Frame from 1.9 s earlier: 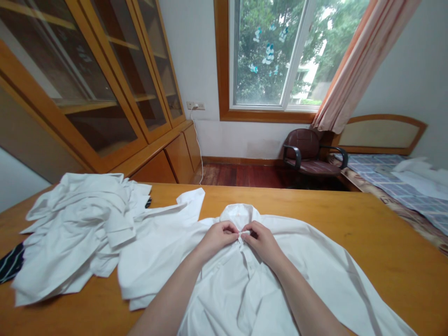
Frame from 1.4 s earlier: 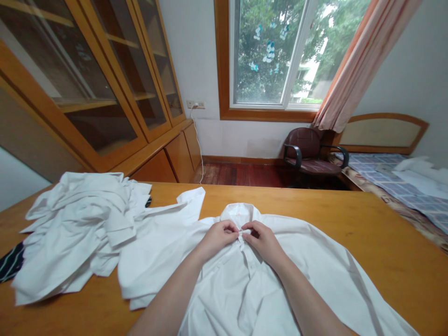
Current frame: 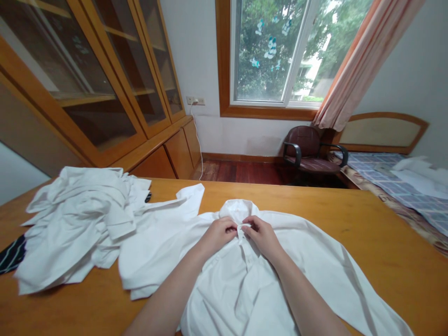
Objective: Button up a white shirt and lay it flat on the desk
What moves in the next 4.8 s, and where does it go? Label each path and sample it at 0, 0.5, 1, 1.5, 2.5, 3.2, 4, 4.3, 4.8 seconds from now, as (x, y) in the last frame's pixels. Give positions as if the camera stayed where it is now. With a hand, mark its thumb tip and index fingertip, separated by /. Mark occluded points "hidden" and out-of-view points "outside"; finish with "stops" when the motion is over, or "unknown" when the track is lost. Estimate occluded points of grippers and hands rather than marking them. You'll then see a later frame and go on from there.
left hand: (235, 233)/(240, 233) (234, 232)/(238, 234) (235, 230)/(238, 234) (237, 231)/(240, 232) (238, 232)/(237, 230) (238, 230)/(236, 227) (239, 227)/(233, 226) (237, 225)/(231, 222) (237, 225)/(230, 222)

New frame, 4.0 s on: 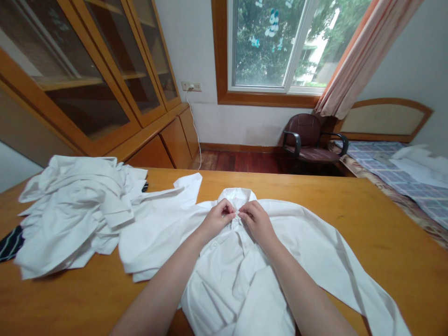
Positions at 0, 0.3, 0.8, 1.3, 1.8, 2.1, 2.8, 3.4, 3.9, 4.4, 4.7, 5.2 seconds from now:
left hand: (236, 215)/(231, 213) (235, 213)/(229, 210) (235, 213)/(228, 210) (236, 214)/(230, 210) (236, 214)/(229, 208) (235, 213)/(230, 207) (233, 213)/(232, 208) (235, 212)/(233, 211) (234, 212)/(234, 210) (227, 211)/(237, 203) (225, 205)/(229, 203) (220, 201)/(223, 204)
right hand: (241, 214)/(241, 214) (241, 216)/(240, 216) (240, 216)/(239, 219) (242, 217)/(240, 217) (238, 217)/(240, 218) (239, 217)/(240, 218) (245, 216)/(243, 216) (253, 207)/(251, 209) (244, 213)/(243, 214) (244, 214)/(241, 214) (244, 215)/(241, 214) (241, 217)/(239, 215)

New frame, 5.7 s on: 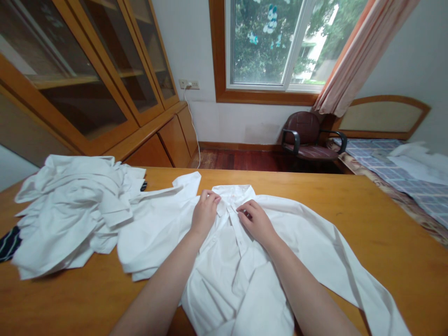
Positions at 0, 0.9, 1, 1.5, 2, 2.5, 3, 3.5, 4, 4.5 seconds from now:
white long-sleeved button-up shirt: (237, 254) (238, 254) (239, 255) (241, 252) (238, 250) (239, 248) (239, 242) (238, 242) (238, 244) (238, 246)
left hand: (217, 198)/(220, 201) (231, 212)/(233, 208) (232, 212)/(233, 208) (232, 205)/(232, 201) (226, 214)/(232, 212) (225, 218)/(231, 220) (217, 204)/(223, 203) (216, 218)/(220, 217) (215, 211)/(218, 212) (227, 213)/(228, 215)
right hand: (241, 213)/(237, 213) (243, 220)/(241, 221) (245, 225)/(242, 226) (254, 233)/(249, 221) (254, 223)/(249, 217) (258, 221)/(254, 221) (260, 213)/(257, 213) (263, 212)/(264, 216) (258, 219)/(256, 219) (241, 232)/(245, 235)

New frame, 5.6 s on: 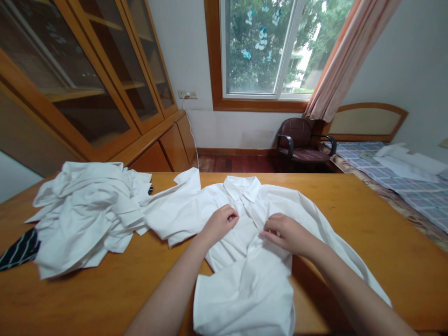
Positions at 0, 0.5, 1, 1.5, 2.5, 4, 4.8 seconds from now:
right hand: (261, 233)/(268, 238) (257, 245)/(266, 250) (249, 225)/(255, 230) (246, 234)/(249, 229) (253, 213)/(253, 216) (244, 231)/(244, 228) (246, 222)/(243, 223)

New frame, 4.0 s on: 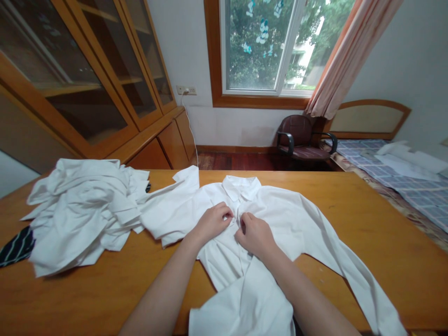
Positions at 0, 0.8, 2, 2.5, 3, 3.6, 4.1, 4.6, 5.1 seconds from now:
left hand: (228, 218)/(233, 219) (232, 221)/(234, 222) (238, 212)/(242, 214) (227, 224)/(226, 220) (208, 213)/(213, 213) (213, 233)/(206, 232) (229, 218)/(235, 218) (230, 220)/(233, 219) (234, 218)/(232, 221)
right hand: (243, 229)/(243, 227) (244, 221)/(242, 222) (244, 213)/(246, 217) (257, 203)/(256, 207) (252, 205)/(251, 209) (238, 221)/(241, 217) (243, 223)/(245, 220) (244, 221)/(244, 222) (247, 216)/(246, 218)

